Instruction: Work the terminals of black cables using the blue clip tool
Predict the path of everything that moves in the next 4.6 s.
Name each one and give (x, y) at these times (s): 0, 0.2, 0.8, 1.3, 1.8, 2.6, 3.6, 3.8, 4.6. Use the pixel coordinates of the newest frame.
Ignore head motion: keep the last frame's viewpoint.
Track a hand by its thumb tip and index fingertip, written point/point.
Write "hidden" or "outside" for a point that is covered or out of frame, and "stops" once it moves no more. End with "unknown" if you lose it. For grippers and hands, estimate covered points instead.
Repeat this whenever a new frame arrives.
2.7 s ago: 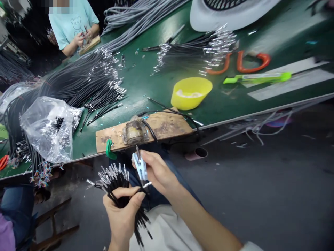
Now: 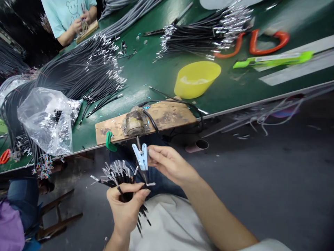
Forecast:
bundle of short black cables: (127, 193) (124, 189) (127, 190) (132, 198) (133, 197) (133, 193) (125, 187) (126, 193) (116, 193)
left hand: (145, 186)/(142, 186) (147, 186)/(141, 185) (145, 182)/(142, 182) (144, 187)/(152, 204) (138, 183)/(145, 195) (146, 187)/(146, 187) (145, 182)/(144, 184) (147, 188)/(145, 190) (107, 173)/(112, 176)
right hand: (146, 153)/(144, 163) (141, 143)/(133, 154) (158, 143)/(144, 153) (137, 177)/(138, 186) (145, 171)/(144, 185) (143, 176)/(146, 184) (153, 140)/(142, 156) (149, 157)/(142, 167) (134, 192)/(140, 198)

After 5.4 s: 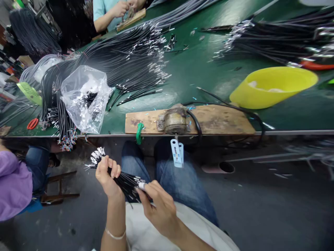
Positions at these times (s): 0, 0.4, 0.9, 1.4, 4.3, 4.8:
bundle of short black cables: (118, 177) (96, 167) (90, 168) (80, 181) hidden hidden
orange-handled scissors: (319, 65) hidden hidden hidden outside outside
left hand: (106, 157)/(109, 160) (77, 152)/(83, 155) (72, 155)/(76, 157) (72, 171)/(75, 168) unknown
right hand: (139, 187)/(134, 183) (133, 184)/(130, 180) (104, 173)/(103, 171) (80, 136)/(77, 120) outside outside

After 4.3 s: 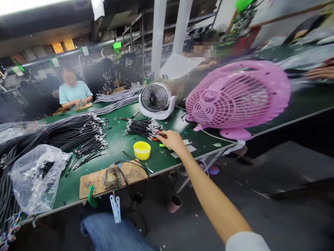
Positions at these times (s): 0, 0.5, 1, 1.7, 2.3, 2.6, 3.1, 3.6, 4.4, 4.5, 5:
bundle of short black cables: hidden hidden outside outside outside outside outside (109, 244) outside outside outside
light blue clip: (116, 208) (116, 208) (116, 208) (116, 208) (120, 210) (121, 211) (120, 210) (119, 209) (122, 212) stops
orange-handled scissors: (158, 137) (172, 134) (179, 138) stops
right hand: (157, 137)/(157, 138) (167, 124)/(171, 126) (141, 214)/(145, 225) (122, 231)/(125, 246) (118, 225)/(118, 229) (120, 223)/(120, 231) (120, 210)/(124, 222) (118, 197)/(113, 207) (123, 227)/(122, 229) (123, 222)/(124, 227) (120, 224)/(120, 235)

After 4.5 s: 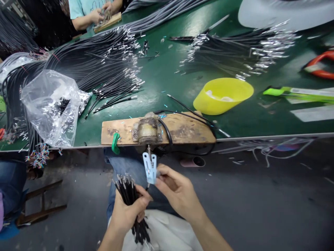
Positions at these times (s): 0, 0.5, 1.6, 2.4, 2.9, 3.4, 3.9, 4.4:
bundle of short black cables: (133, 208) (131, 207) (128, 199) (128, 193) (131, 203) (132, 207) (134, 207) (132, 202)
left hand: (147, 195)/(145, 195) (141, 190)/(140, 193) (144, 191)/(146, 196) (148, 186)/(146, 188) (145, 191)/(150, 197) (142, 189)/(141, 195) (144, 193)/(142, 198) (147, 193)/(147, 196)
right hand: (151, 179)/(151, 183) (145, 179)/(145, 189) (150, 186)/(143, 189) (156, 152)/(139, 166) (159, 177)/(158, 182) (149, 181)/(147, 191) (148, 185)/(144, 187) (151, 186)/(147, 191)

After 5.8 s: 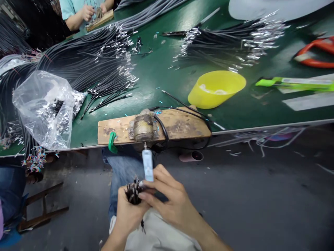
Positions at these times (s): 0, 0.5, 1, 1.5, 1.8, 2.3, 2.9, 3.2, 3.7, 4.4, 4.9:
bundle of short black cables: (134, 198) (135, 208) (134, 201) (125, 195) (123, 189) (126, 193) (133, 208) (134, 210) (134, 211) (129, 199) (126, 202)
left hand: (153, 195)/(152, 197) (143, 191)/(145, 198) (152, 195)/(142, 200) (149, 195)/(146, 194) (146, 187)/(140, 187) (146, 191)/(142, 188) (144, 191)/(140, 189) (140, 188)/(139, 193) (142, 188)/(143, 195) (151, 193)/(148, 194) (136, 188)/(137, 191)
right hand: (143, 187)/(144, 191) (148, 178)/(140, 182) (149, 180)/(147, 188) (151, 166)/(150, 176) (146, 151)/(141, 165) (161, 158)/(153, 164) (142, 177)/(145, 187) (143, 180)/(143, 190) (145, 186)/(144, 192) (148, 172)/(148, 177) (149, 195)/(135, 173)

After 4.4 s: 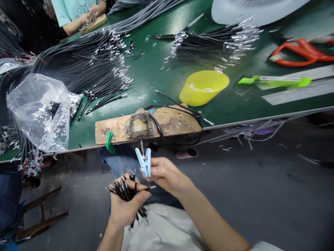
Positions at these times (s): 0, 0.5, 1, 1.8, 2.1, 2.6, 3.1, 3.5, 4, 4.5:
bundle of short black cables: (128, 197) (126, 200) (129, 204) (125, 190) (126, 191) (132, 202) (129, 195) (126, 194) (128, 199) (132, 202)
left hand: (149, 189)/(146, 191) (134, 185)/(136, 188) (134, 181)/(136, 190) (142, 180)/(142, 182) (142, 181)/(142, 183) (138, 182)/(138, 191) (145, 187)/(141, 188) (141, 185)/(137, 185) (144, 186)/(143, 184) unknown
right hand: (145, 168)/(145, 174) (147, 190)/(132, 170) (140, 183)/(141, 182) (148, 146)/(136, 158) (152, 146)/(136, 155) (140, 186)/(140, 183) (147, 176)/(144, 186) (146, 147)/(134, 157) (152, 159)/(147, 166) (143, 176)/(144, 188)

